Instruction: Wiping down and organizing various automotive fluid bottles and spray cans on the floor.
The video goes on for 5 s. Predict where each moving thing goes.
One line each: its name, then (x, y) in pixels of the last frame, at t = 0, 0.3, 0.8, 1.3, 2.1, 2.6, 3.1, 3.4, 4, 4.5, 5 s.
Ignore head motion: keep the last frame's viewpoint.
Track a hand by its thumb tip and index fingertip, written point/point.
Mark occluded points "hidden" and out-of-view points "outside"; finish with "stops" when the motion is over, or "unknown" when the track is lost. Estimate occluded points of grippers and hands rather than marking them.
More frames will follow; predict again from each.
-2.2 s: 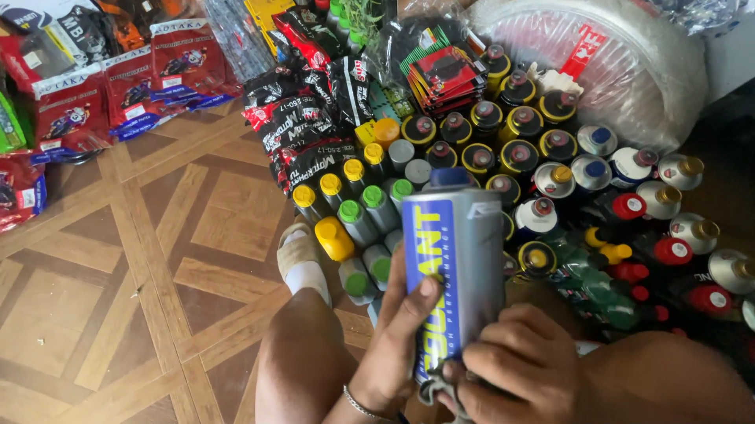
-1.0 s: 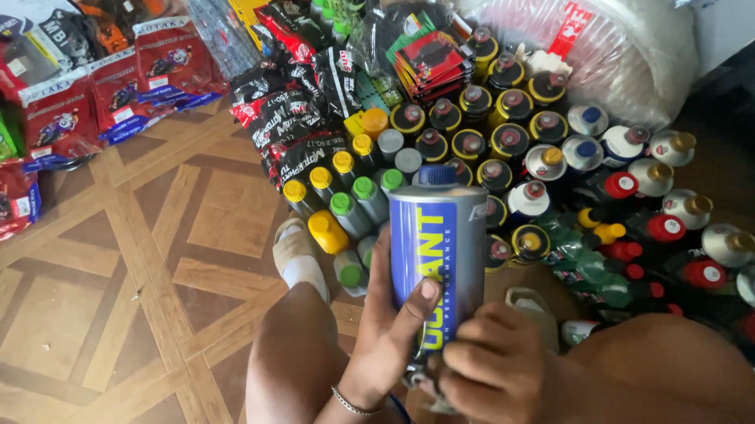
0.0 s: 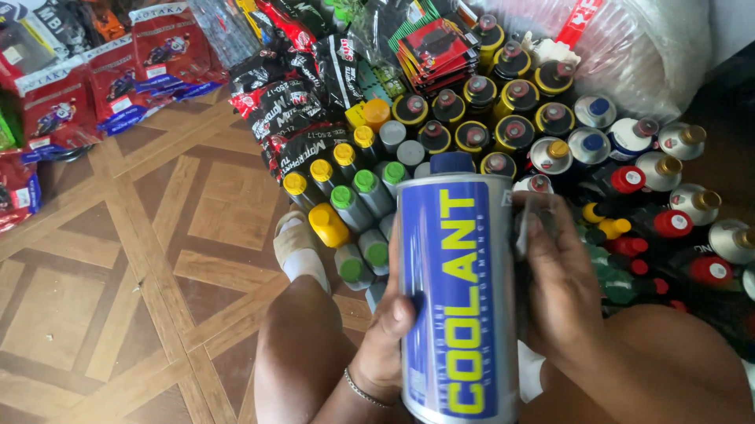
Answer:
blue and silver coolant can: (458, 292) (443, 271) (477, 299) (454, 282) (437, 273) (440, 275) (476, 307) (497, 305) (577, 152) (610, 166) (599, 168)
grey wiping rag: (528, 230) (500, 294) (590, 207) (503, 313) (496, 345) (525, 293) (582, 264) (594, 318) (665, 223) (648, 214) (618, 214)
left hand: (401, 304)/(422, 201) (404, 282)/(381, 194) (479, 322)/(416, 205) (450, 301)/(390, 197) (435, 286)/(376, 191) (441, 292)/(377, 192) (478, 364)/(430, 221) (482, 388)/(486, 262) (453, 262)/(454, 215) (462, 261)/(467, 220) (474, 267)/(478, 223)
right hand: (547, 231)/(529, 197) (492, 293)/(504, 279) (552, 217)/(573, 198) (506, 337)/(501, 309) (476, 341)/(465, 314) (497, 293)/(499, 275) (534, 296)/(559, 185) (550, 356)/(491, 223) (571, 175)/(603, 95) (597, 167)/(640, 123) (574, 169)/(618, 134)

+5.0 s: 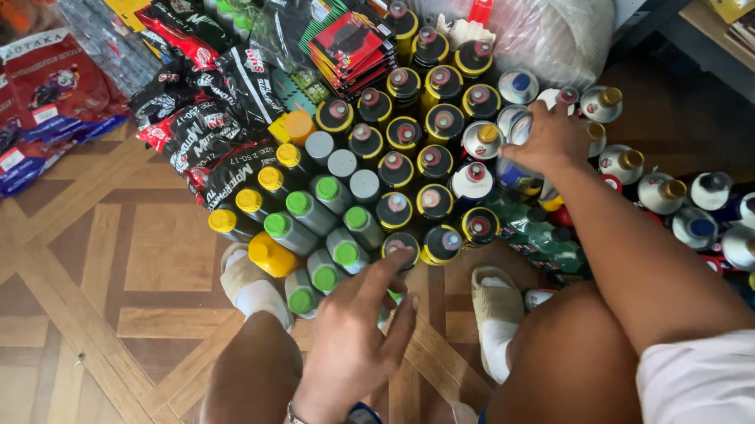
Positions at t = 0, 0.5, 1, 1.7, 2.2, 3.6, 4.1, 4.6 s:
blue and silver coolant can: (525, 147) (524, 139) (520, 144) (511, 152) (512, 156) (514, 163) stops
grey wiping rag: (550, 188) (562, 179) (550, 187) (541, 199) hidden (338, 306) (399, 278) (439, 303)
black, white and green CVT cleaner spray can: hidden hidden hidden hidden hidden (584, 300) (582, 306) (608, 284)
left hand: (414, 300)/(409, 255) (419, 306)/(415, 260) (418, 304)/(411, 252) (425, 305)/(432, 253) (434, 302)/(438, 257) (302, 263)/(321, 286) (384, 271)/(382, 232) (438, 297)/(421, 285)
right hand: (503, 151)/(536, 110) (509, 147)/(539, 98) (505, 162)/(527, 115) (494, 169)/(516, 127) (521, 177)/(527, 150) (640, 381)/(656, 348) (583, 331)/(597, 286) (589, 301)/(604, 265)

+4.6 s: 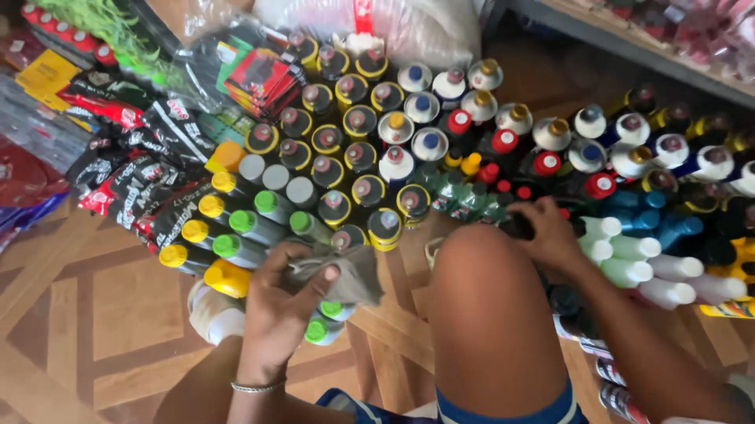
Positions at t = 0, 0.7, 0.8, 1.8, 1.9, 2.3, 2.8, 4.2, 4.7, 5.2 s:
grey wiping rag: (336, 277) (406, 290) (386, 286) (361, 308) (350, 303) (291, 279) (219, 262) (225, 267) (257, 292) (292, 321)
black, white and green CVT cleaner spray can: (514, 226) (403, 234) (398, 203) (362, 244) (361, 270) (319, 270) (291, 243) (314, 233) (307, 249) (293, 259)
left hand: (333, 272)/(318, 266) (374, 257)/(357, 187) (365, 265)/(354, 217) (335, 275)/(351, 257) (331, 270)/(359, 271) (294, 268)/(306, 259) (238, 260)/(245, 250) (222, 262)/(194, 238) (252, 268)/(250, 214) (271, 273)/(263, 225)
right hand: (506, 245)/(510, 211) (437, 187)/(408, 98) (434, 161)/(401, 93) (379, 188)/(359, 119) (372, 200)/(348, 151) (317, 241)/(315, 177) (317, 304)/(308, 202) (333, 283)/(323, 192) (330, 277)/(325, 222) (311, 306)/(312, 222)

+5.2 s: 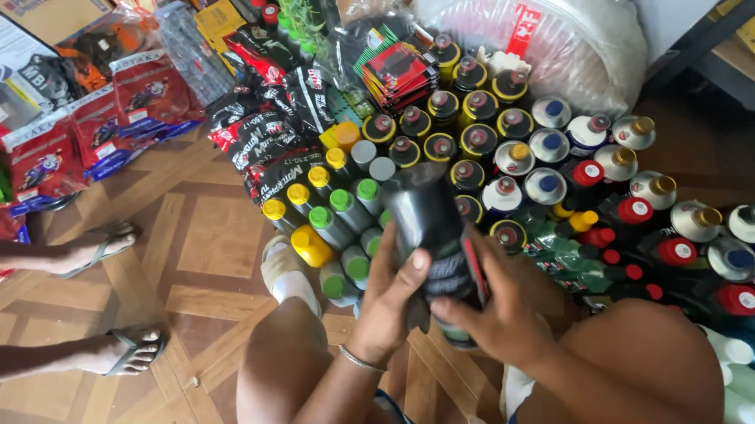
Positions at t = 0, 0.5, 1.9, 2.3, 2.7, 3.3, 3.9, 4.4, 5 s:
grey wiping rag: (415, 309) hidden (472, 302) (505, 234) (469, 303) (444, 344) (456, 360) hidden hidden
black, white and green CVT cleaner spray can: (439, 253) (433, 252) (449, 295) (473, 308) (425, 274) (411, 265) (420, 269) (462, 296) (468, 289)
left hand: (424, 258)/(410, 212) (450, 284)/(432, 233) (445, 269)/(444, 240) (477, 291)/(459, 242) (401, 234)/(426, 220) (376, 231)/(417, 230) (384, 226)/(421, 209) (433, 249)/(466, 232) (428, 252)/(455, 218)
right hand: (436, 302)/(462, 226) (438, 307)/(455, 230) (481, 330)/(460, 260) (514, 234)/(502, 194) (462, 351)/(443, 310) (453, 361)/(431, 328) (477, 343)/(453, 314) (496, 294)/(475, 261) (516, 263)/(516, 220)

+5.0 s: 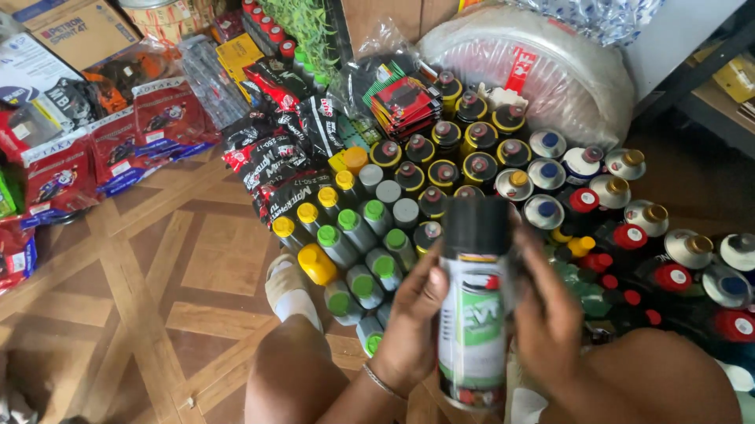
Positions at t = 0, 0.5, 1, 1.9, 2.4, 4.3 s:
grey wiping rag: hidden (518, 269) (508, 270) (490, 273) hidden hidden
black, white and green CVT cleaner spray can: (475, 306) (488, 338) (452, 309) (485, 361) (450, 329) hidden
left hand: (440, 269)/(464, 238) (475, 303)/(497, 285) (406, 269)/(454, 273) (455, 287)/(499, 302) (420, 270)/(463, 281) (390, 366)/(409, 350)
right hand: (522, 283)/(522, 243) (543, 268)/(535, 234) (488, 373)/(469, 340) (515, 275)/(504, 252) (453, 395)/(440, 384) unknown

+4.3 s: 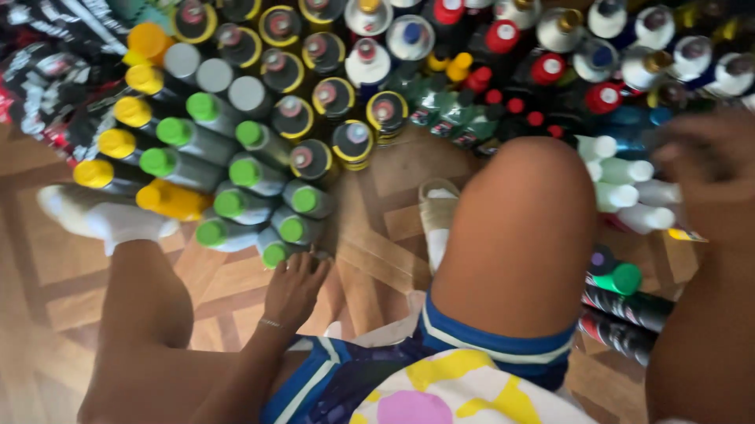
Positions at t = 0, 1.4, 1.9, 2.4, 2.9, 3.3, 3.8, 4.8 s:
grey wiping rag: hidden hidden (178, 154) (311, 147) (288, 379) (289, 278) (295, 256) (328, 185)
black spray paint can: hidden (459, 202) (218, 188) (321, 294) (351, 291) (312, 230) (302, 223) (364, 267)
left hand: (313, 282)/(326, 259) (290, 309)/(279, 189) (160, 186)/(197, 144) (237, 287)/(290, 207) (314, 309)/(343, 254) (279, 238)/(277, 187) (255, 218)/(270, 167) (319, 234)/(345, 189)

